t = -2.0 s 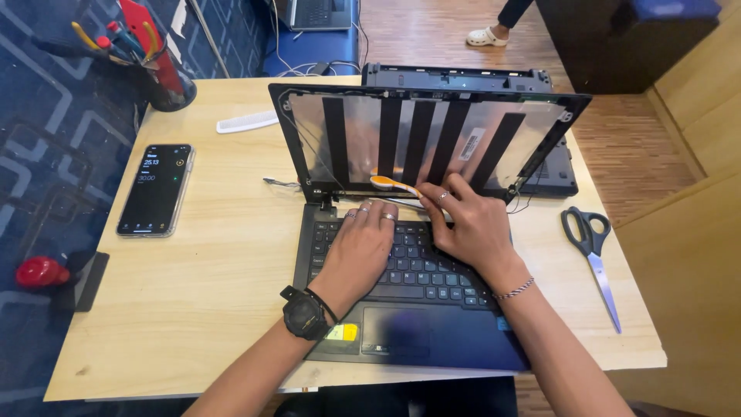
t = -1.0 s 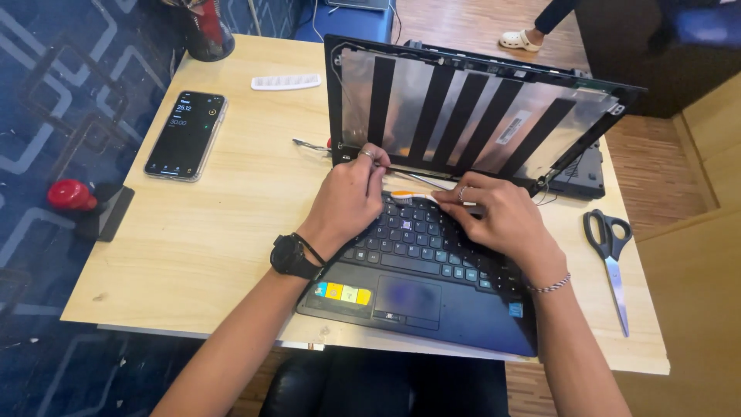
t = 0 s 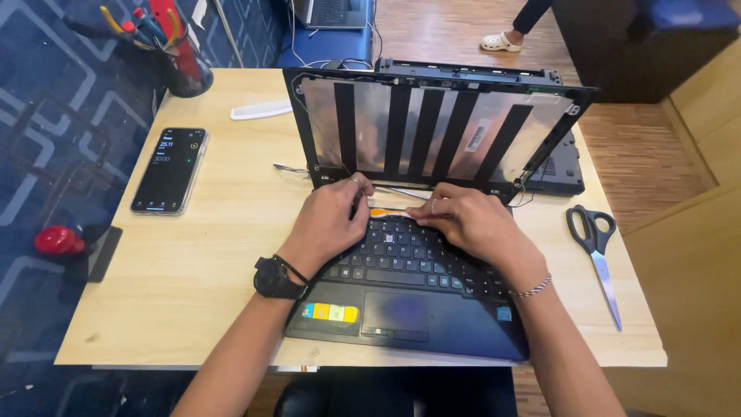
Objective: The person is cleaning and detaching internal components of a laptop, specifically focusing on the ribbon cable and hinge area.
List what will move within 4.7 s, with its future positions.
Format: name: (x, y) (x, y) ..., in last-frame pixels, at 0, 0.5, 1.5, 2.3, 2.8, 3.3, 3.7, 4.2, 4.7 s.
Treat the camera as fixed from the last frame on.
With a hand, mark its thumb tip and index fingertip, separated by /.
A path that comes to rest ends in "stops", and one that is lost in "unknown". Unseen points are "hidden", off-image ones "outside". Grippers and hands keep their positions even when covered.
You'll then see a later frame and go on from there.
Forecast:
orange and white toothbrush: (408, 214) (414, 211) (413, 214) (429, 192) (432, 187) (433, 183) stops
left hand: (364, 196)/(366, 196) (370, 202)/(369, 200) (380, 229)/(376, 206) (372, 212)/(376, 210) (395, 220)/(397, 210) (411, 218)/(406, 210) (400, 217)/(399, 210) (377, 209)/(378, 201) (377, 218)/(381, 215)
right hand: (422, 221)/(411, 217) (424, 221)/(417, 217) (424, 224)/(414, 218) (443, 204)/(443, 201) (445, 197)/(439, 189) stops

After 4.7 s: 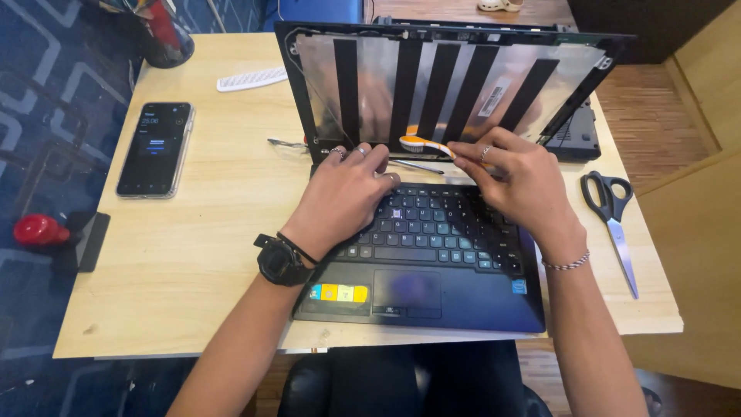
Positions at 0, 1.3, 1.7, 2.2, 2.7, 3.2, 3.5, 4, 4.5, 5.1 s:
left hand: (384, 191)/(388, 188) (385, 194)/(384, 193) (379, 203)/(382, 197) (384, 205)/(386, 199) (387, 202)/(383, 199) (397, 196)/(394, 189) (396, 198)/(398, 192) (405, 194)/(394, 186) (403, 190)/(391, 181) (395, 206)/(416, 180)

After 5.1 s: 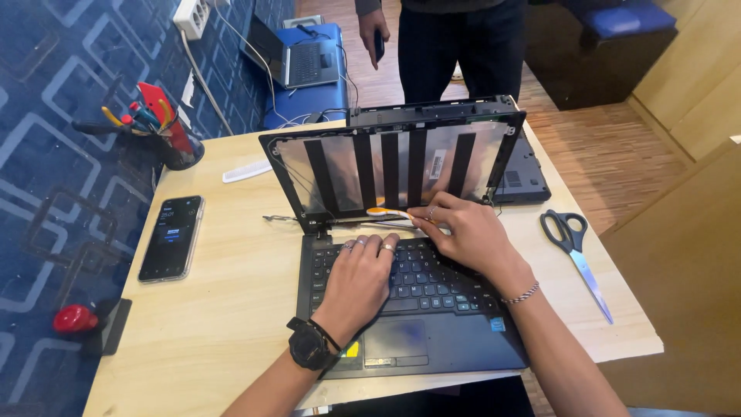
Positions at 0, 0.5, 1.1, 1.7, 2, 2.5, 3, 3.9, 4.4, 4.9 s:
orange and white toothbrush: (405, 214) (406, 216) (407, 217) (405, 216) (405, 217) (405, 224) (409, 240) (412, 232) (414, 245) (426, 238)
left hand: (378, 266)/(393, 241) (390, 262)/(392, 242) (390, 258)/(393, 240) (385, 252)/(391, 244) (377, 263)/(392, 248) (375, 258)/(387, 252) (351, 246)/(358, 251) (374, 256)/(372, 252) (347, 225)/(342, 222) (360, 238)/(354, 237)
right hand: (415, 224)/(409, 218) (413, 224)/(410, 220) (415, 226)/(411, 214) (414, 225)/(409, 219) (414, 224)/(410, 220) (415, 227)/(410, 221) (419, 244)/(417, 239) (422, 240)/(419, 233) (419, 250)/(418, 242) (431, 241)/(429, 235)

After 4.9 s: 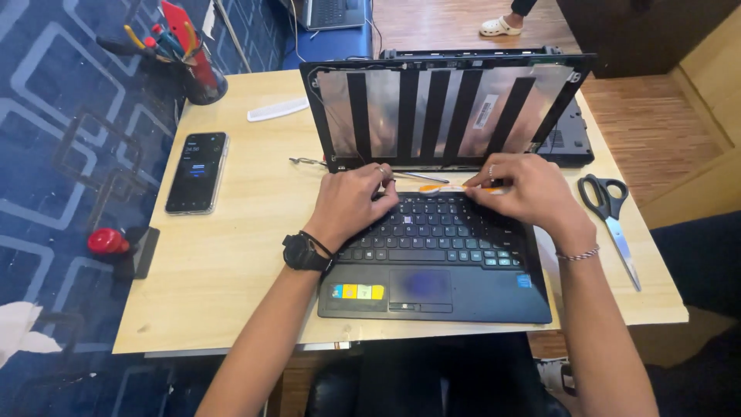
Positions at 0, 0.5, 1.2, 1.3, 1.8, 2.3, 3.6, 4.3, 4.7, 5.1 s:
orange and white toothbrush: (461, 189) (466, 163) (468, 161) (468, 161) (466, 163) (462, 167) (463, 163) (468, 159) (465, 161) (461, 165)
left hand: (392, 183)/(386, 182) (405, 205)/(402, 199) (406, 213)/(405, 206) (403, 214)/(406, 206) (403, 213)/(402, 204) (415, 208)/(407, 206) (419, 202)/(404, 203) (412, 206)/(417, 202) (419, 208)/(424, 198) (421, 207)/(416, 197)
right hand: (466, 192)/(464, 185) (472, 170)/(472, 162) (475, 167)/(473, 161) (475, 166)/(473, 161) (475, 167)/(473, 161) (471, 173)/(468, 166) (470, 170)/(469, 165) (475, 167)/(473, 162) (472, 168)/(471, 162) (467, 170)/(466, 166)

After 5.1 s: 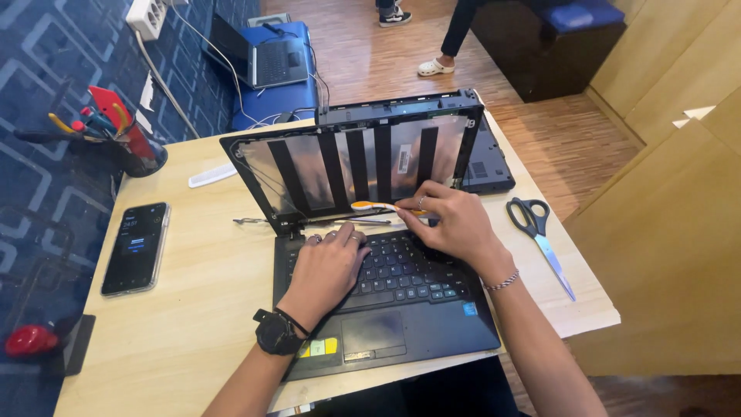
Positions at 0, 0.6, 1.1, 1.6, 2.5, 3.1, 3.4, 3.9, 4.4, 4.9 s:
orange and white toothbrush: (393, 207) (384, 210) (388, 214) (389, 234) (395, 233) (387, 236) (389, 233) (386, 235) (385, 236) (403, 209)
right hand: (399, 211)/(397, 207) (390, 214)/(388, 211) (395, 221)/(396, 216) (400, 237)/(396, 233) (399, 238)/(406, 238) (397, 240)/(406, 239) (400, 239)/(406, 240) (399, 240)/(400, 238) (398, 241)/(399, 240) (411, 219)/(420, 220)

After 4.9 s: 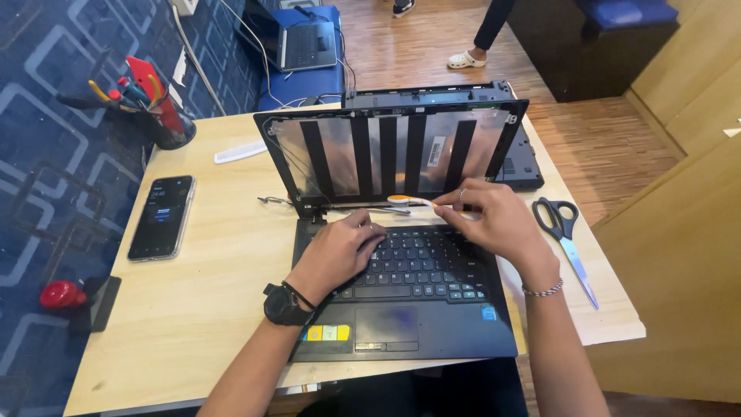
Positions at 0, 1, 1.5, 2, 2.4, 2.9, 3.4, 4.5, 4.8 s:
orange and white toothbrush: (430, 203) (422, 203) (422, 202) (420, 198) (416, 198) (404, 205) (406, 202) (432, 210) (452, 228)
left hand: (379, 239)/(380, 236) (386, 245)/(386, 242) (390, 249)/(392, 241) (403, 248)/(406, 229) (400, 254)/(406, 230) (400, 253)/(409, 232) (405, 249)/(402, 230) (391, 241)/(409, 237) (393, 243)/(410, 239)
right hand: (437, 214)/(446, 216) (428, 210)/(440, 218) (430, 209)/(429, 205) (427, 207)/(427, 200) (420, 205)/(424, 198) (410, 212)/(411, 202) (412, 208)/(414, 207) (435, 217)/(439, 216) (453, 234)/(456, 232)

